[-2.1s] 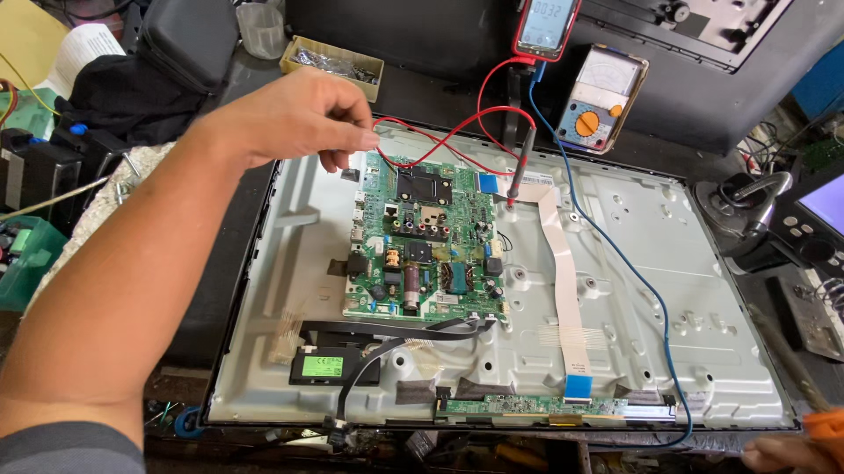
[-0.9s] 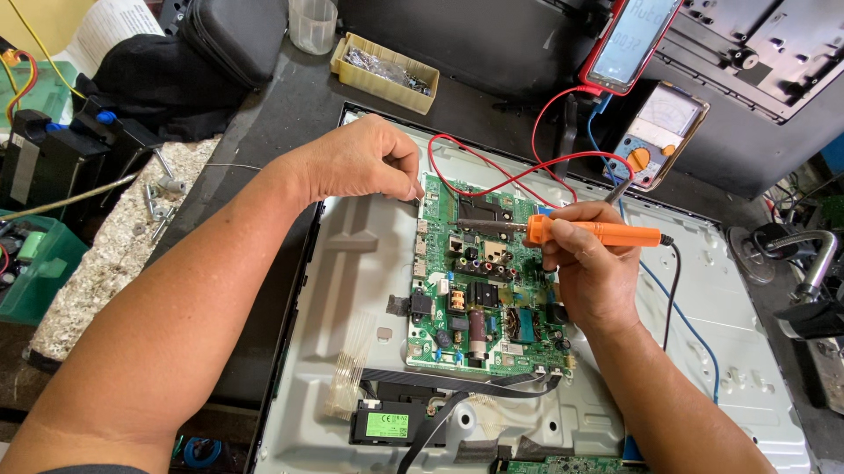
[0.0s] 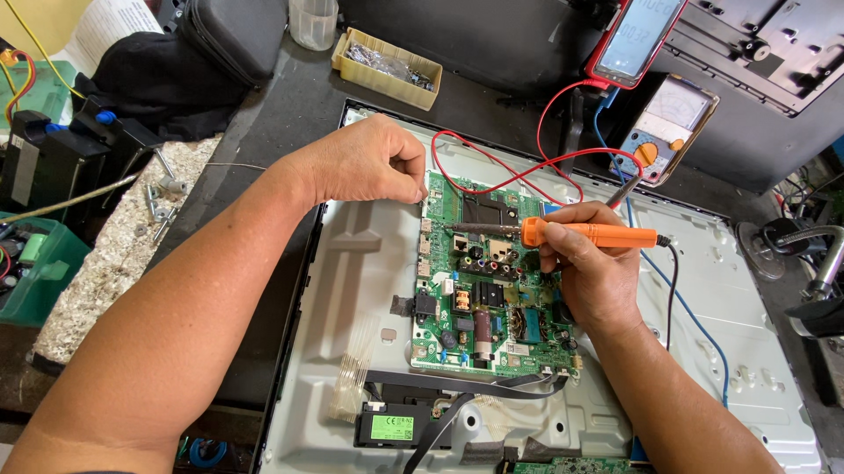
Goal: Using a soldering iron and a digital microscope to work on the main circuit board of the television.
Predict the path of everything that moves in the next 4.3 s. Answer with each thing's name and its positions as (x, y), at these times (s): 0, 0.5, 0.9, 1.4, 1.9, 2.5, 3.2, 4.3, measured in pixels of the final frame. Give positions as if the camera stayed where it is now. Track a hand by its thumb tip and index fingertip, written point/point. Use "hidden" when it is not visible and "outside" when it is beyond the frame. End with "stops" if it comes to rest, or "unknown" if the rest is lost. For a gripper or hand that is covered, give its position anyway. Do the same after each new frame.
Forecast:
right hand: (550, 227)/(555, 219) (549, 225)/(552, 218) (549, 224)/(552, 218) (553, 225)/(555, 217) (546, 240)/(556, 220) stops

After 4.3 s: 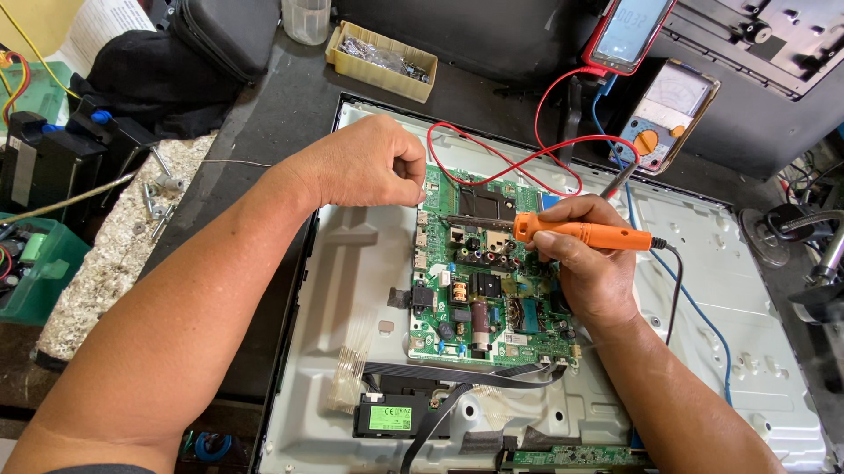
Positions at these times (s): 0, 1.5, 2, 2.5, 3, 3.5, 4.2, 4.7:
left hand: (414, 197)/(410, 198) (413, 179)/(406, 183) (413, 190)/(409, 192) stops

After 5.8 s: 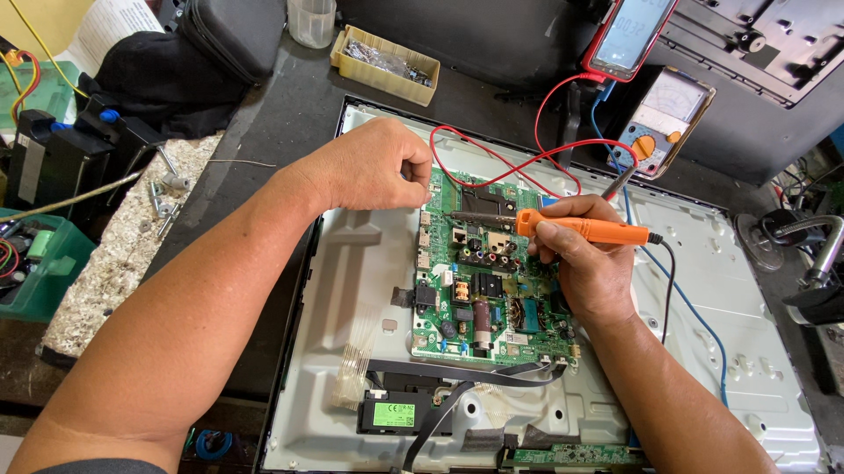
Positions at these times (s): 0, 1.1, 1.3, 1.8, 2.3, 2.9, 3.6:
small spool of solder wire: (426, 201) (428, 203) (427, 203) (429, 204) (429, 193) (428, 191) (420, 172)
left hand: (420, 197)/(414, 198) (421, 198)/(417, 199) (421, 198)/(417, 199) (422, 200)/(417, 203) (420, 186)/(412, 189) (421, 186)/(408, 186) (414, 166)/(400, 173)

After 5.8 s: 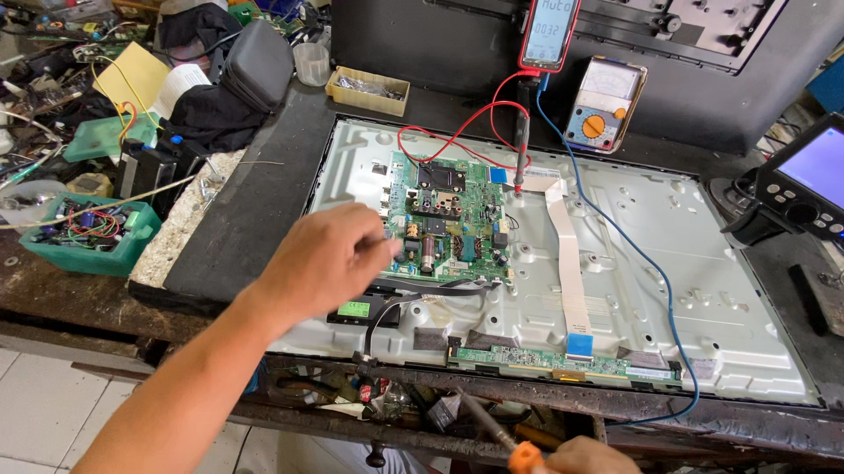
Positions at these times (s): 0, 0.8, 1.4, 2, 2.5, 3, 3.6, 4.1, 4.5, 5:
orange soldering iron: (525, 457) (509, 228) (526, 245) (493, 240) (511, 243) (507, 256) (532, 246) (552, 256) (559, 230) (502, 159)
small spool of solder wire: (393, 242) hidden hidden hidden hidden hidden hidden hidden (287, 138) (462, 202)
left hand: (390, 248)/(365, 263) (387, 166)/(386, 175) (324, 145)/(314, 151) (369, 162)/(344, 164) (280, 135)/(277, 120) (308, 177)/(314, 182) (327, 161)/(318, 178) (314, 158)/(310, 164) (277, 148)/(260, 158) (455, 195)/(462, 200)
right hand: (618, 469)/(622, 437) (483, 266)/(492, 219) (497, 290)/(507, 242) (474, 289)/(474, 240) (492, 295)/(491, 250) (488, 308)/(492, 258) (512, 290)/(513, 242) (531, 296)/(534, 248) (541, 256)/(540, 231) (470, 199)/(487, 155)

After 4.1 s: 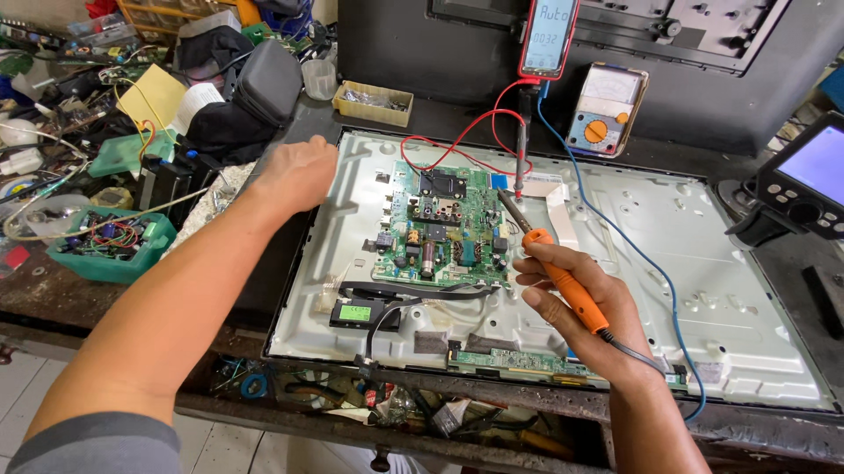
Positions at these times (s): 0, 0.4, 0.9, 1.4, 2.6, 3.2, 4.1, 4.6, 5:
orange soldering iron: (547, 254) (554, 229) (496, 161) (539, 174) (555, 196) (545, 194) stops
small spool of solder wire: hidden (294, 146) (459, 203) (407, 162) (441, 173) (442, 176) (441, 175) (439, 171) (443, 179)
left hand: (321, 166)/(318, 171) (285, 156)/(269, 166) (453, 196)/(460, 201) (433, 166)/(437, 173) (455, 183)/(445, 185) stops
right hand: (528, 294)/(530, 246) (537, 255)/(536, 230) (466, 199)/(482, 157) (520, 187)/(527, 163) (554, 180)/(559, 189) (539, 183)/(545, 186) (539, 187)/(550, 181) (537, 183)/(545, 182) (534, 182)/(542, 183)

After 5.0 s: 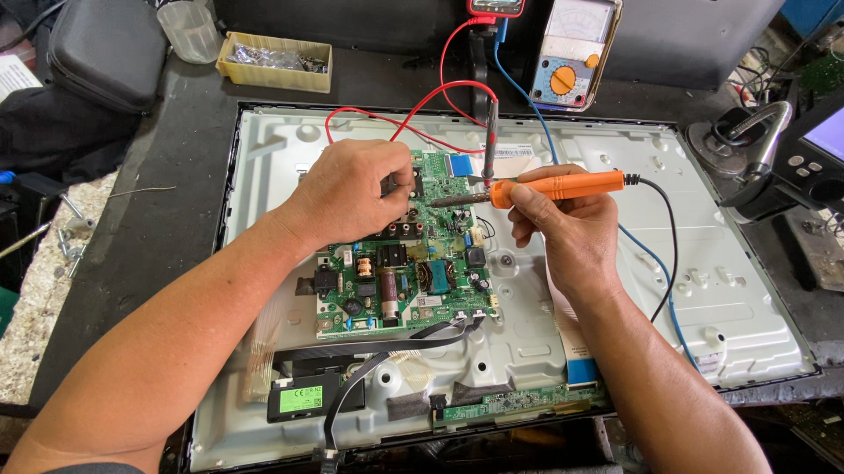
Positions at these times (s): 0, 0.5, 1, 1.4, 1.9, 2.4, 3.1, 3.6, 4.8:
orange soldering iron: (525, 191) (523, 191) (521, 192) (521, 192) (521, 192) (521, 192) (520, 192) (520, 193) (638, 226)
small spool of solder wire: (389, 184) (390, 186) (390, 187) (391, 186) (392, 187) (387, 179) (387, 180) (388, 181) (397, 204)
left hand: (406, 180)/(391, 191) (407, 183)/(393, 192) (407, 184)/(394, 194) (409, 184)/(395, 192) (409, 185)/(399, 194) (409, 175)/(392, 186) (410, 170)/(391, 184) (410, 171)/(393, 183) (435, 211)/(423, 216)
right hand: (513, 183)/(520, 179) (511, 184)/(518, 180) (509, 184)/(516, 179) (507, 186)/(516, 179) (508, 186)/(515, 181) (507, 185)/(516, 179) (506, 187)/(515, 181) (507, 187)/(516, 181) (637, 215)/(646, 213)

